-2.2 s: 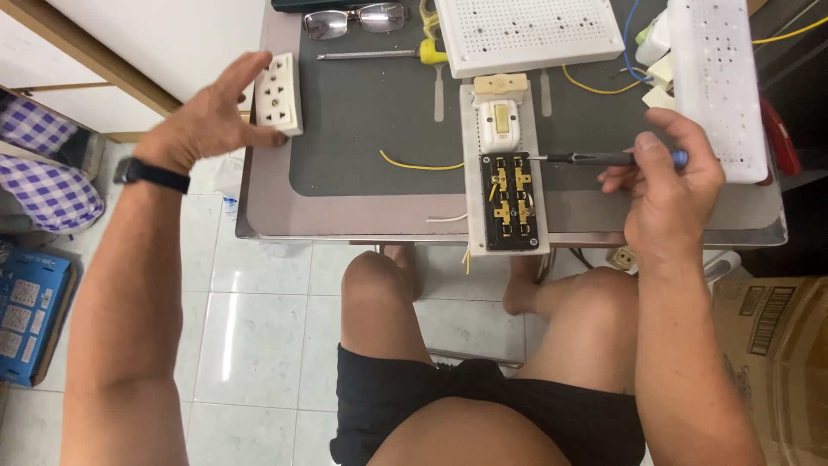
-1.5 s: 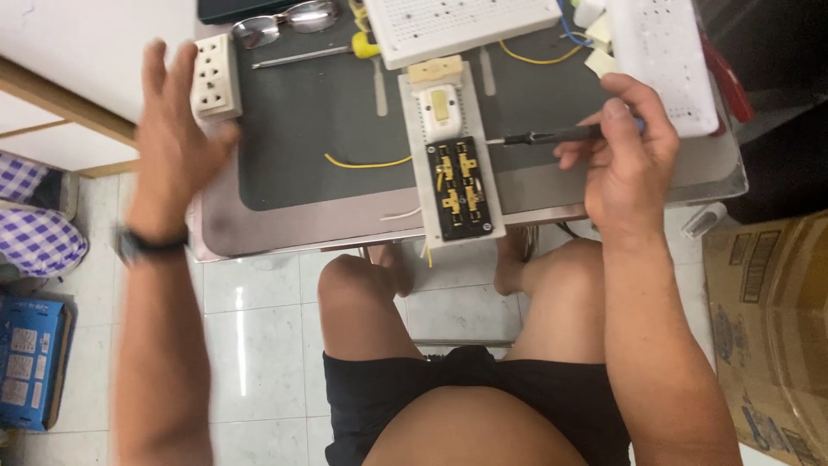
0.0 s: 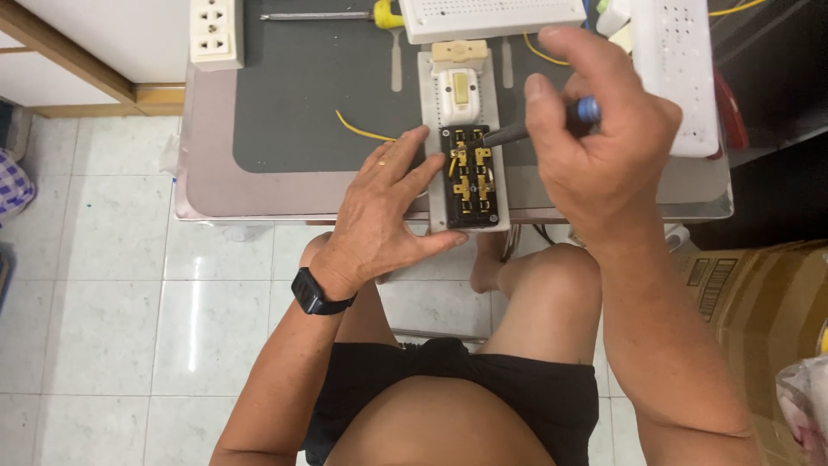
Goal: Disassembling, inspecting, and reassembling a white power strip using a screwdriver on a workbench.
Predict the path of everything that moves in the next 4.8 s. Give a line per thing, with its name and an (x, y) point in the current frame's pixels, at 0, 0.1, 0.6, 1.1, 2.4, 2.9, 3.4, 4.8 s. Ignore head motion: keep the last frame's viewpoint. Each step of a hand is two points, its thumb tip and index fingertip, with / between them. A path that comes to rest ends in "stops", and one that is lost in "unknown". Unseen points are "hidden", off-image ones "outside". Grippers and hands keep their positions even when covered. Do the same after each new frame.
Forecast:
black screwdriver with blue cap: (524, 129) (514, 129) (496, 126) (487, 131) (474, 92) (484, 89) (494, 87) (543, 151)
left hand: (463, 235)/(442, 156) (464, 234)/(443, 153) (464, 234)/(442, 151) (464, 235)/(441, 152) (463, 231)/(442, 151) (446, 172)/(447, 178) (438, 174)/(445, 186) (446, 177)/(444, 193)
right hand: (541, 76)/(547, 42) (526, 80)/(531, 43) (510, 71)/(501, 41) (504, 73)/(488, 45) (458, 86)/(431, 35) (492, 95)/(430, 20) (494, 84)/(442, 32) (539, 123)/(536, 86)

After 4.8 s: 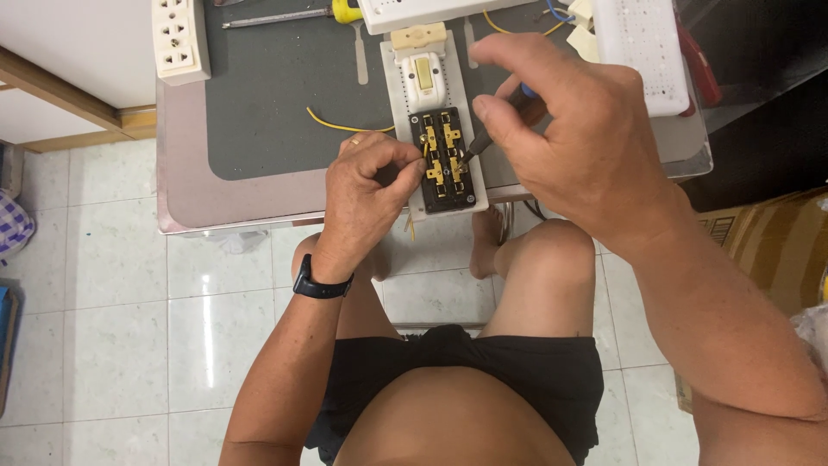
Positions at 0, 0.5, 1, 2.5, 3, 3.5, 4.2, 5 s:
black screwdriver with blue cap: (497, 124) (494, 139) (464, 88) (490, 104) (504, 104) (594, 152) (497, 212) (497, 209)
short yellow wire: (426, 150) (427, 150) (425, 150) (425, 150) (426, 147) (428, 145) (429, 130) (422, 134)
left hand: (416, 163)/(414, 179) (424, 162)/(423, 163) (417, 165)/(407, 119) (421, 163)/(417, 126) (421, 158)/(424, 148) (414, 163)/(429, 172) (420, 144)/(429, 148) (418, 146)/(426, 149)
right hand: (490, 96)/(478, 59) (477, 102)/(480, 71) (411, 73)/(396, 32) (498, 105)/(426, 69) (496, 100)/(447, 55) (559, 101)/(546, 84) (460, 219)/(480, 157) (455, 215)/(476, 157)

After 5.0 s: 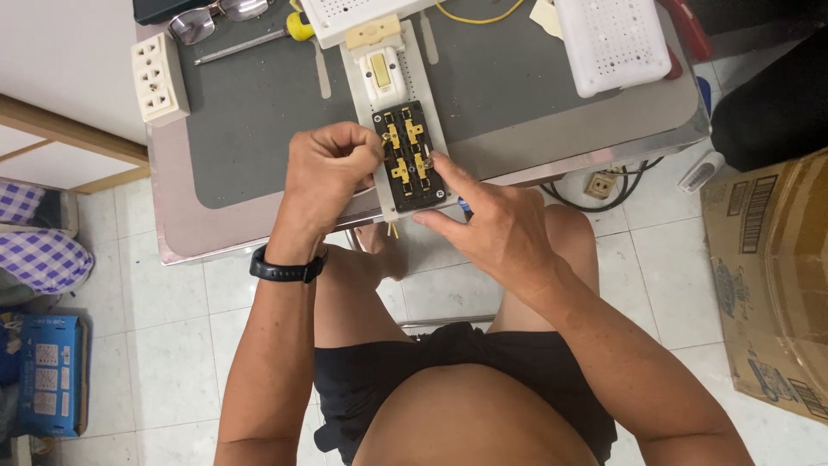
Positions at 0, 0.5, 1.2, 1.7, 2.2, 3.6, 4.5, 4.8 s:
short yellow wire: (383, 141) (380, 138) (379, 139) (368, 153) (377, 160) stops
short white wire: (427, 150) (427, 150) hidden hidden (421, 153) (430, 156) (443, 141) (444, 121)
left hand: (379, 154)/(387, 156) (364, 155)/(377, 147) (369, 148)/(379, 140) (349, 156)/(348, 123) (424, 200)/(370, 152) (418, 209)/(373, 160) (420, 203)/(377, 158) (423, 204)/(376, 155)
right hand: (425, 219)/(435, 158) (416, 217)/(429, 145) (418, 210)/(421, 147) (414, 209)/(418, 142) (440, 148)/(418, 145) (428, 173)/(435, 171) (452, 152)/(459, 161) (458, 114)/(480, 131)

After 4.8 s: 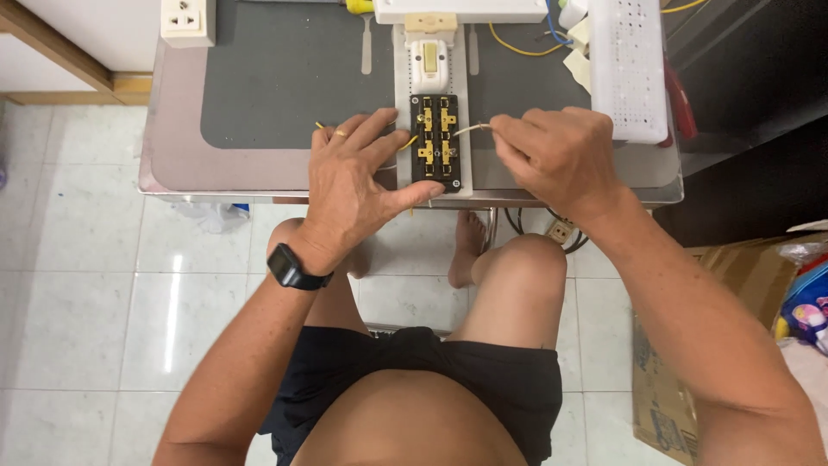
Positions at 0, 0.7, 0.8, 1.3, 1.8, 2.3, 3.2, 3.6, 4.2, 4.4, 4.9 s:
black screwdriver with blue cap: hidden hidden hidden hidden hidden (486, 226) (557, 254) (570, 147) (489, 142) (473, 149) (474, 140)
black socket base with brass contacts: (435, 144) (436, 137) (438, 135) (439, 133) (439, 140) (438, 127) (441, 135) stops
short yellow wire: (408, 142) (411, 139) (412, 139) (414, 137) (391, 124) (318, 166) (231, 15) stops
short white wire: (472, 128) (463, 122) (469, 115) (513, 175) (405, 224) (368, 233) (238, 29) stops
left hand: (446, 194)/(409, 138) (448, 184)/(415, 129) (450, 180)/(415, 133) (409, 147)/(414, 130) (433, 104)/(428, 126) (407, 75)/(387, 100) outside (440, 211)/(424, 110) (444, 201)/(422, 109) stops
right hand: (497, 123)/(512, 142) (474, 106)/(493, 122) (476, 94)/(515, 124) (612, 94)/(590, 115) (436, 176)/(456, 188) (425, 157)/(442, 181) (578, 167)/(575, 143) (695, 72)/(697, 26) (540, 66)/(525, 30) (519, 82)/(507, 41) (522, 73)/(510, 43)

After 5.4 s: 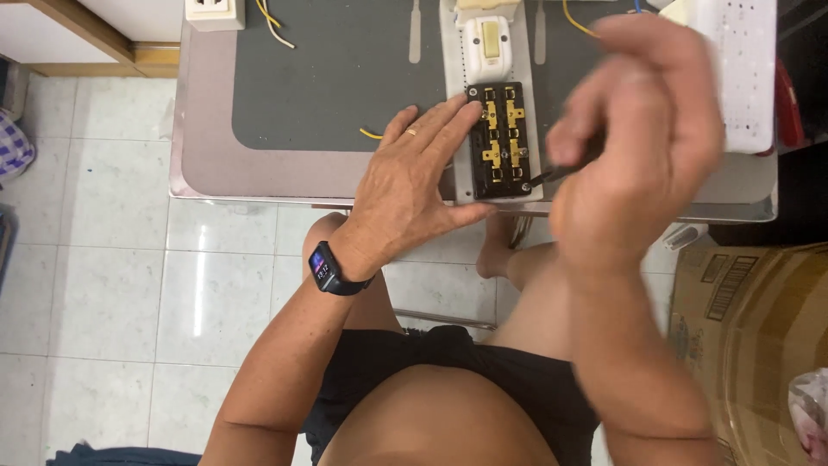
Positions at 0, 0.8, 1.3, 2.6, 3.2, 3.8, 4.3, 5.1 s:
black screwdriver with blue cap: (576, 158) (559, 171) (549, 179) (575, 155) (578, 168) (598, 162) (590, 172) (588, 173)
left hand: (497, 207)/(474, 106) (495, 211)/(474, 109) (496, 213)/(473, 110) (492, 210)/(477, 109) (494, 209)/(478, 108) (526, 197)/(532, 151) (536, 193)/(529, 188) (527, 189)/(526, 182)
right hand: (630, 75)/(597, 39) (550, 76)/(518, 47) (661, 71)/(622, 47) (540, 112)/(593, 144) (602, 160)/(562, 104) (596, 161)/(551, 92) (576, 156)/(569, 109) (576, 164)/(582, 90)

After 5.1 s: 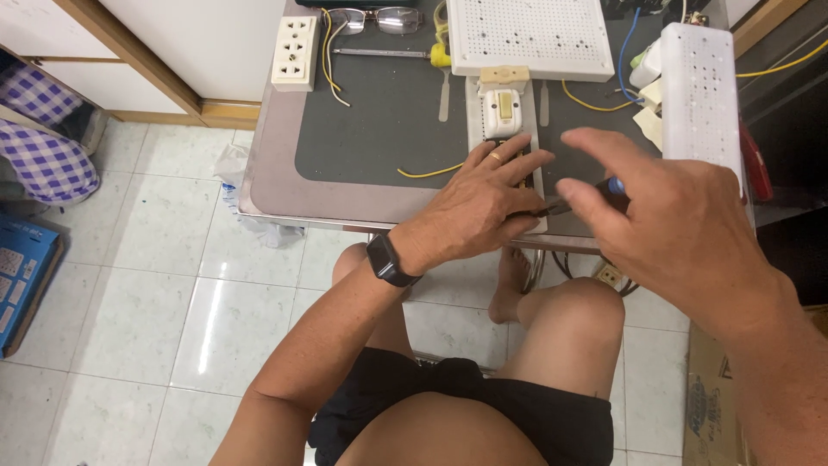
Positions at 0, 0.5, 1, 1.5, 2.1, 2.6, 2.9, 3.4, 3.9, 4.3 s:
black screwdriver with blue cap: (580, 198) (597, 197) (624, 113) (524, 107) (509, 107) (511, 97) (507, 100) (516, 100) stops
black socket base with brass contacts: (517, 179) (509, 151) (512, 181) stops
small metal screw: (534, 214) hidden hidden hidden hidden (327, 99) stops
left hand: (534, 218)/(534, 213) (552, 215)/(544, 206) (489, 181)/(478, 173) (336, 155)/(318, 161) (325, 101)/(315, 113) (504, 215)/(475, 140) (511, 233)/(476, 144) (537, 226)/(483, 128) (525, 230)/(490, 126) (519, 233)/(489, 129)
right hand: (571, 191)/(573, 138) (578, 194)/(578, 130) (627, 80)/(644, 13) (522, 87)/(523, 42) (518, 81)/(505, 74) (519, 66)/(505, 53) (506, 71)/(500, 54) (512, 84)/(514, 62) (494, 73)/(511, 58) (513, 65)/(516, 50)

